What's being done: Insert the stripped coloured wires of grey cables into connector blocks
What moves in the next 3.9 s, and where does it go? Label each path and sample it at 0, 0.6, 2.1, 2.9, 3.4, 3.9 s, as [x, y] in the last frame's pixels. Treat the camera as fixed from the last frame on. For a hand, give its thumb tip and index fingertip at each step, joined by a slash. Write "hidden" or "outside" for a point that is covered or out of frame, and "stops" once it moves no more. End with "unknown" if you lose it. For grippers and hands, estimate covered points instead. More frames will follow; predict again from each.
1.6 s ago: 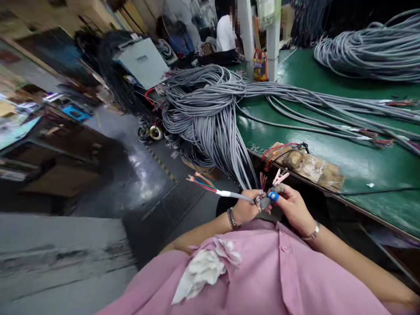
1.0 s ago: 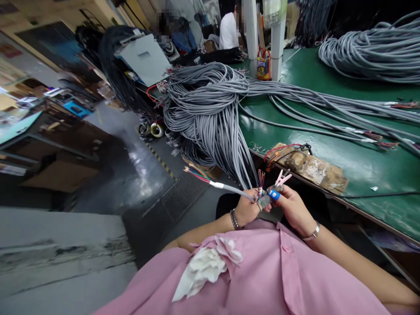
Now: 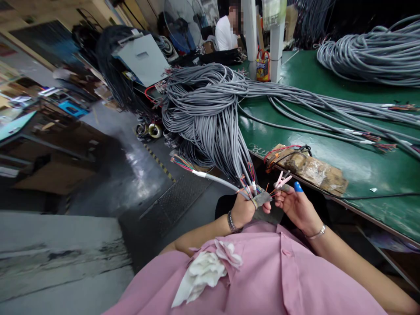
grey cable with stripped coloured wires: [231, 186] [245, 178] [239, 195] [236, 184] [243, 179] [247, 179]
left hand: [267, 194]/[268, 200] [278, 193]/[275, 201] [274, 203]/[269, 206] [271, 197]/[267, 204] [276, 195]/[272, 202] [280, 199]/[273, 203]
right hand: [295, 183]/[279, 189] [292, 175]/[275, 181] [275, 198]/[275, 198] [288, 184]/[281, 191] [290, 175]/[279, 184] [291, 175]/[279, 180]

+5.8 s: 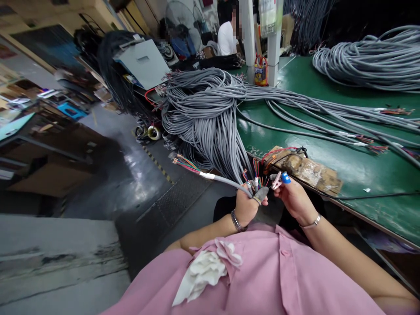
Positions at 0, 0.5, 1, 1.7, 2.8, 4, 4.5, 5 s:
grey cable with stripped coloured wires: [232, 184] [237, 186] [230, 192] [234, 193] [234, 200] [229, 197] [221, 199] [246, 187]
left hand: [268, 189]/[263, 192] [271, 190]/[264, 192] [269, 197]/[259, 197] [270, 198]/[261, 196] [277, 203]/[275, 200] [259, 218]/[262, 219] [253, 208]/[261, 207] [267, 217]/[265, 207]
right hand: [284, 176]/[276, 182] [287, 174]/[277, 178] [296, 176]/[282, 181] [268, 193]/[269, 195] [284, 176]/[278, 184] [272, 212]/[268, 207] [272, 211]/[270, 208] [265, 208]/[265, 208]

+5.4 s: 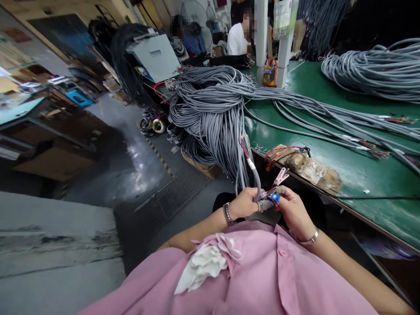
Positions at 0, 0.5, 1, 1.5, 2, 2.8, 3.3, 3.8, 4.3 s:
grey cable with stripped coloured wires: [257, 179] [238, 176] [245, 175] [243, 175] [243, 172] [235, 178] [234, 178] [236, 177] [237, 176]
left hand: [274, 209]/[266, 206] [265, 193]/[261, 199] [269, 199]/[264, 203] [269, 197]/[262, 203] [269, 196]/[262, 203] [262, 190]/[260, 198] [261, 186]/[260, 195] [264, 189]/[261, 197] [265, 188]/[262, 198]
right hand: [271, 196]/[273, 195] [268, 191]/[266, 189] [267, 189]/[267, 191] [264, 190]/[265, 192] [265, 188]/[265, 190] [266, 187]/[266, 188] [267, 193]/[269, 197] [278, 190]/[273, 192] [270, 190]/[272, 194]

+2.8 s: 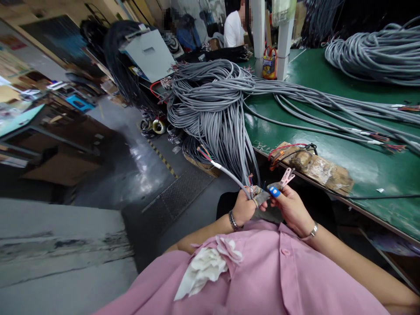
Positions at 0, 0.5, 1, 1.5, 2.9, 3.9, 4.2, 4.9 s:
grey cable with stripped coloured wires: [238, 181] [237, 181] [240, 180] [241, 179] [254, 172] [251, 171] [256, 169] [248, 174]
left hand: [268, 194]/[265, 201] [266, 190]/[266, 198] [270, 193]/[266, 200] [270, 191]/[268, 201] [284, 193]/[277, 203] [279, 196]/[272, 201] [283, 194]/[276, 200] [279, 191]/[274, 197]
right hand: [272, 190]/[271, 190] [273, 196]/[275, 200] [285, 193]/[279, 195] [276, 193]/[278, 196] [301, 169]/[285, 175] [297, 173]/[285, 180] [297, 172]/[284, 177] [297, 176]/[290, 182]

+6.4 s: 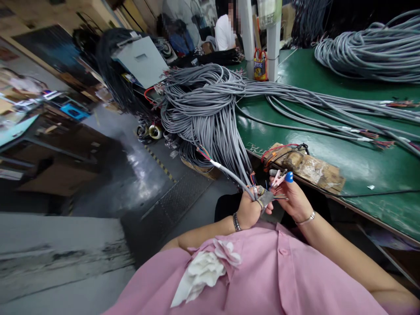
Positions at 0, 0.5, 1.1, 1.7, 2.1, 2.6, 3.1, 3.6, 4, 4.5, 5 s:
grey cable with stripped coloured wires: [240, 182] [239, 182] [234, 187] [236, 183] [229, 188] [232, 183] [234, 185] [235, 192] [253, 183] [243, 181] [231, 184]
left hand: [272, 194]/[268, 202] [270, 192]/[268, 200] [269, 195]/[266, 202] [269, 191]/[267, 200] [268, 196]/[265, 203] [266, 189]/[265, 197] [270, 191]/[265, 196] [272, 200]/[265, 204] [277, 210]/[271, 211] [274, 205]/[270, 210] [260, 193]/[261, 197]
right hand: [290, 173]/[274, 178] [286, 173]/[276, 177] [286, 176]/[277, 179] [287, 172]/[277, 176] [294, 172]/[276, 178] [288, 174]/[278, 180] [287, 172]/[277, 175] [279, 192]/[274, 196] [273, 200]/[272, 203] [270, 199]/[271, 199] [269, 196]/[270, 199]

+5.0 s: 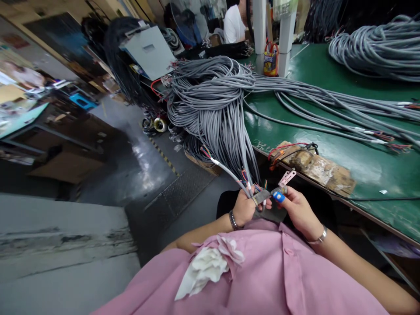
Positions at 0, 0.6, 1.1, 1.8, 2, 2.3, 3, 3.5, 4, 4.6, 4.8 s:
grey cable with stripped coloured wires: [238, 181] [244, 181] [246, 180] [238, 181] [238, 181] [237, 179] [250, 172] [245, 176] [244, 175] [245, 174] [242, 179]
left hand: [267, 191]/[267, 195] [274, 200]/[269, 202] [277, 203]/[272, 206] [269, 193]/[269, 198] [269, 193]/[268, 199] [269, 191]/[265, 198] [283, 193]/[278, 201] [280, 198]/[275, 204] [278, 189]/[274, 196] [279, 193]/[274, 199] [277, 197]/[273, 202]
right hand: [276, 195]/[276, 198] [274, 195]/[274, 197] [273, 195]/[275, 196] [274, 192]/[277, 196] [274, 193]/[277, 196] [289, 187]/[286, 189] [297, 172]/[285, 179] [296, 174]/[285, 180] [295, 173]/[286, 180] [302, 172]/[286, 178] [295, 173]/[285, 178]

